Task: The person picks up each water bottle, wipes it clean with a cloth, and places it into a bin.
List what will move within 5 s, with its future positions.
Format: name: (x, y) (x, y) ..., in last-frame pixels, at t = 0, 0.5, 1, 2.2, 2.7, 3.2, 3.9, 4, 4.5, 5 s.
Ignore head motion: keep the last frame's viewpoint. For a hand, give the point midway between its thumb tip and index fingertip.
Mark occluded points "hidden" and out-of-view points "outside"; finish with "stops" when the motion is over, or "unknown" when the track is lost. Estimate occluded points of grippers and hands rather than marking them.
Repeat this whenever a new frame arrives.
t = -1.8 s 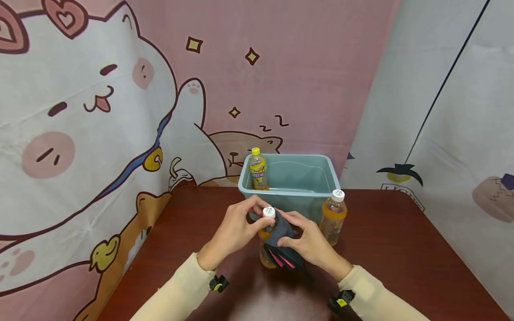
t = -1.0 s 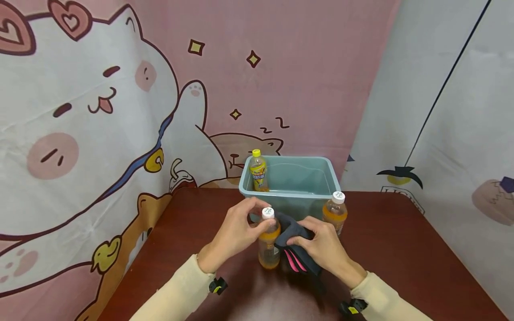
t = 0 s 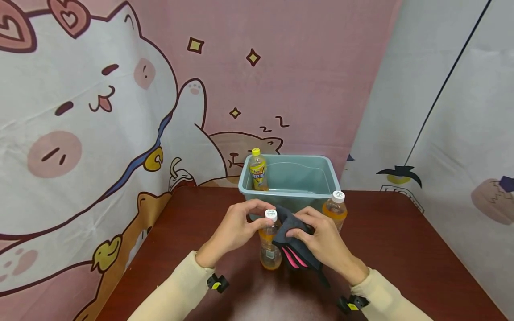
dark gray and pink cloth: (295, 241) (289, 243) (294, 260) (295, 266) (291, 248) (289, 243) (293, 258) (294, 261) (295, 271) (295, 268)
right hand: (292, 228) (285, 227) (287, 247) (287, 250) (286, 233) (283, 228) (287, 245) (288, 246) (290, 261) (286, 253)

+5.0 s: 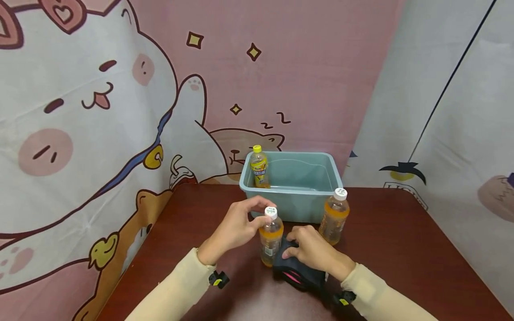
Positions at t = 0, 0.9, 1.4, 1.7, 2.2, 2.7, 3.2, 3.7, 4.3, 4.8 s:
dark gray and pink cloth: (297, 267) (294, 244) (291, 241) (292, 242) (295, 255) (296, 267) (296, 268) (294, 255) (289, 241) (289, 242)
right hand: (288, 251) (287, 228) (284, 224) (286, 227) (290, 240) (290, 258) (288, 254) (288, 241) (283, 223) (285, 224)

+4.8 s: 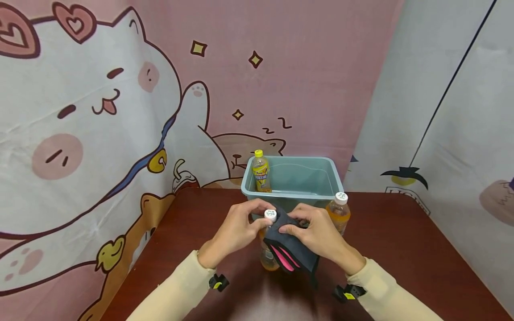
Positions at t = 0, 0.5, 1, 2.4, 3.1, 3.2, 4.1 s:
white-capped tea bottle: (267, 243) (262, 217) (248, 181) (257, 165) (258, 175) (259, 176) (262, 177)
dark gray and pink cloth: (290, 244) (296, 247) (298, 251) (304, 263) (305, 263) (306, 263) (310, 265)
left hand: (279, 217) (265, 190) (244, 146) (261, 133) (265, 157) (265, 159) (274, 158)
right hand: (285, 227) (293, 232) (295, 238) (300, 250) (300, 250) (301, 250) (307, 252)

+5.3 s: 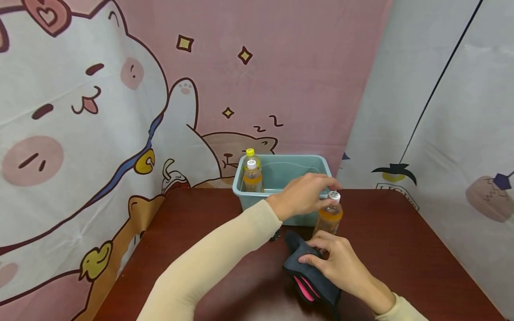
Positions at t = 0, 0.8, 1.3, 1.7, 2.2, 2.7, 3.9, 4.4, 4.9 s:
white-capped tea bottle: (329, 217) (318, 217) (294, 219) (279, 230) (279, 239) stops
dark gray and pink cloth: (308, 270) (309, 270) (310, 268) (315, 259) (314, 243) (304, 240) (306, 249) (306, 265) (308, 272)
left hand: (345, 197) (331, 201) (306, 205) (290, 212) (290, 221) stops
right hand: (305, 258) (306, 257) (307, 255) (314, 245) (315, 231) (300, 224) (298, 236) (298, 253) (304, 263)

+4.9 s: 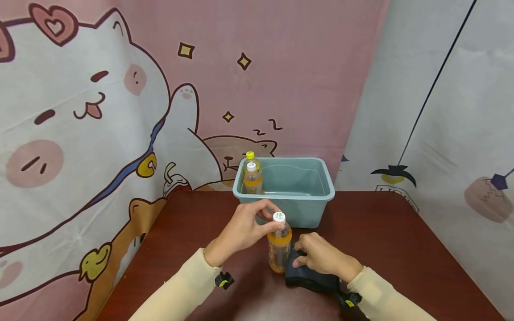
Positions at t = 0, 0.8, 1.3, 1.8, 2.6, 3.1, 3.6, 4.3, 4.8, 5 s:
dark gray and pink cloth: (308, 273) (304, 260) (300, 247) (296, 246) (304, 266) (306, 272) (306, 273) (302, 258) (301, 247) (297, 246)
right hand: (303, 264) (296, 243) (292, 228) (291, 229) (296, 251) (301, 265) (296, 259) (296, 240) (293, 226) (291, 224)

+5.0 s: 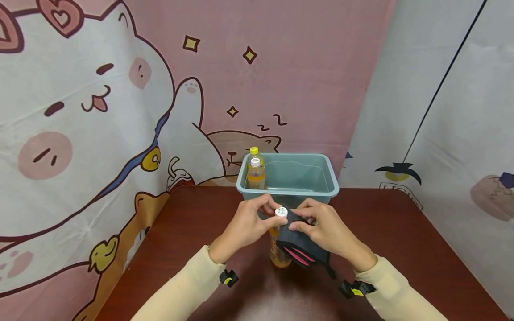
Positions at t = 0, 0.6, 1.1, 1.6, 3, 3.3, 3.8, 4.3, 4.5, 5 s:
dark gray and pink cloth: (301, 242) (299, 241) (305, 252) (304, 263) (303, 254) (302, 245) (298, 242) (298, 240) (300, 239) (305, 238)
right hand: (295, 219) (295, 221) (301, 232) (298, 249) (299, 235) (298, 225) (294, 222) (295, 222) (298, 219) (304, 217)

